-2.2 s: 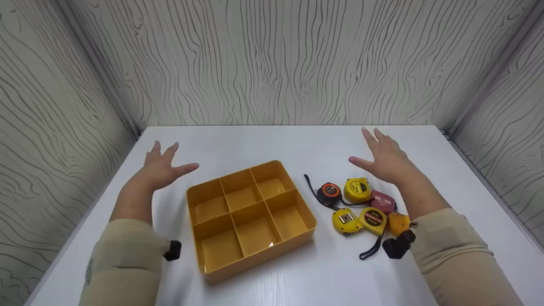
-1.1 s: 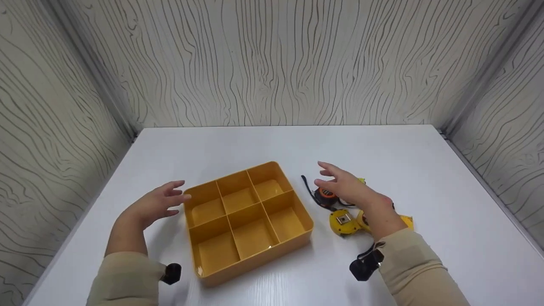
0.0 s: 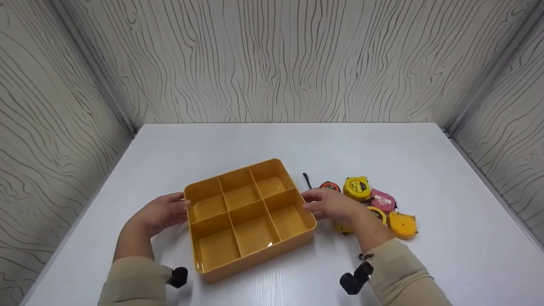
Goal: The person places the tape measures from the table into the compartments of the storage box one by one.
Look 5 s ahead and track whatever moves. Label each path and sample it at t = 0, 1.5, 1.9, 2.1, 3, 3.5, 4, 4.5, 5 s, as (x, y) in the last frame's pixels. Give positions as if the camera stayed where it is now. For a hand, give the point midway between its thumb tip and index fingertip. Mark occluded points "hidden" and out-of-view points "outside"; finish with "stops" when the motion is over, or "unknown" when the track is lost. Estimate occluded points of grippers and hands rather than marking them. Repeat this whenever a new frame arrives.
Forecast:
yellow six-compartment storage box: (249, 217) (252, 207) (254, 203) stops
left hand: (197, 205) (207, 208) (209, 203) (210, 198) (215, 194) (216, 195) (215, 200) stops
right hand: (305, 209) (309, 203) (310, 202) (311, 202) (313, 206) (313, 208) (319, 201) (339, 191) (349, 203)

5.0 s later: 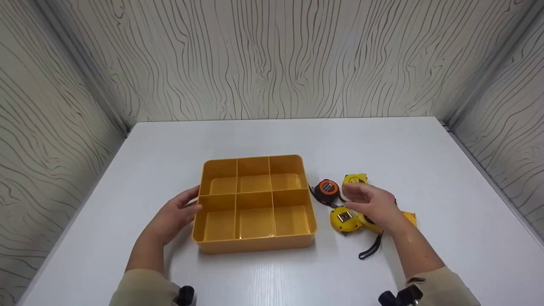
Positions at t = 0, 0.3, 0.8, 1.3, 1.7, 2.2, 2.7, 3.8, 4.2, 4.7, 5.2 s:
yellow tape measure with metal clip: (344, 219) (344, 219) (338, 221) (338, 222) (337, 223) (337, 223) (341, 211) (352, 178) (353, 162) (341, 148) (315, 133)
right hand: (348, 201) (350, 212) (341, 221) (338, 226) (340, 229) (340, 229) (347, 218) (359, 185) (360, 170) (347, 155) (323, 141)

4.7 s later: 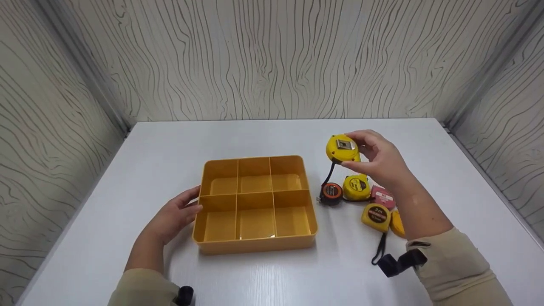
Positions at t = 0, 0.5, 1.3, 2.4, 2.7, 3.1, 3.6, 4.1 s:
yellow tape measure with metal clip: (343, 149) (317, 134) (298, 152) (288, 176) (290, 175) (289, 176) (295, 181) (295, 181)
right hand: (349, 156) (324, 142) (304, 160) (295, 182) stops

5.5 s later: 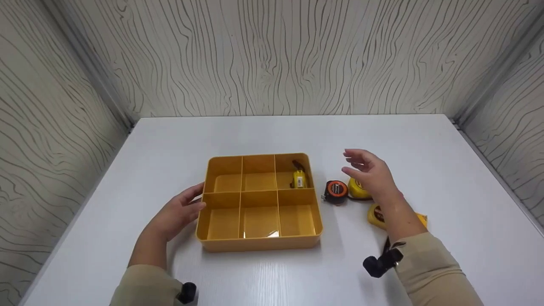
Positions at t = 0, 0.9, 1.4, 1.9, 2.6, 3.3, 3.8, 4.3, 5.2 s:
black and orange tape measure: (336, 191) (336, 191) (333, 193) (332, 194) (332, 194) (331, 193) (337, 184) (342, 173) (345, 155)
right hand: (349, 166) (345, 180) (340, 187) (337, 194) (335, 198) (332, 200) (337, 193) (343, 182) (345, 164)

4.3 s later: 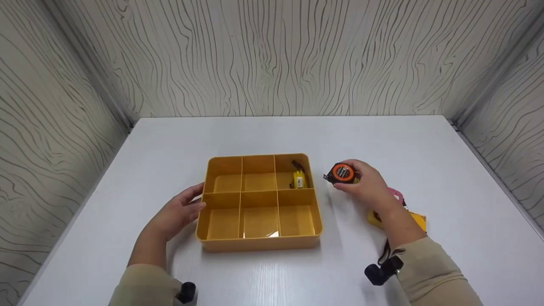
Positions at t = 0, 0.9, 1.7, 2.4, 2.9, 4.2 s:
black and orange tape measure: (342, 173) (345, 155) (326, 158) (299, 170) (288, 174) (302, 193)
right hand: (342, 182) (345, 164) (326, 168) (299, 179) (289, 183) (301, 202)

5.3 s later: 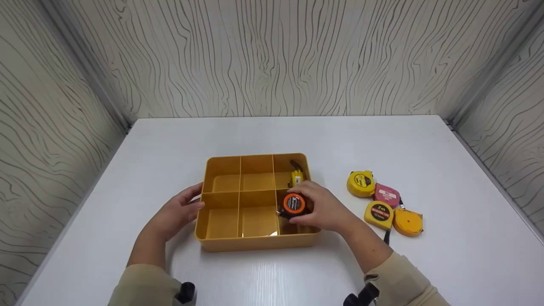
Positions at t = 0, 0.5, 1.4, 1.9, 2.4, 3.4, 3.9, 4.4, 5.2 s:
right hand: (294, 214) (298, 208) (303, 201) (318, 189) (344, 176) (370, 174) (368, 181) (364, 187) (360, 187)

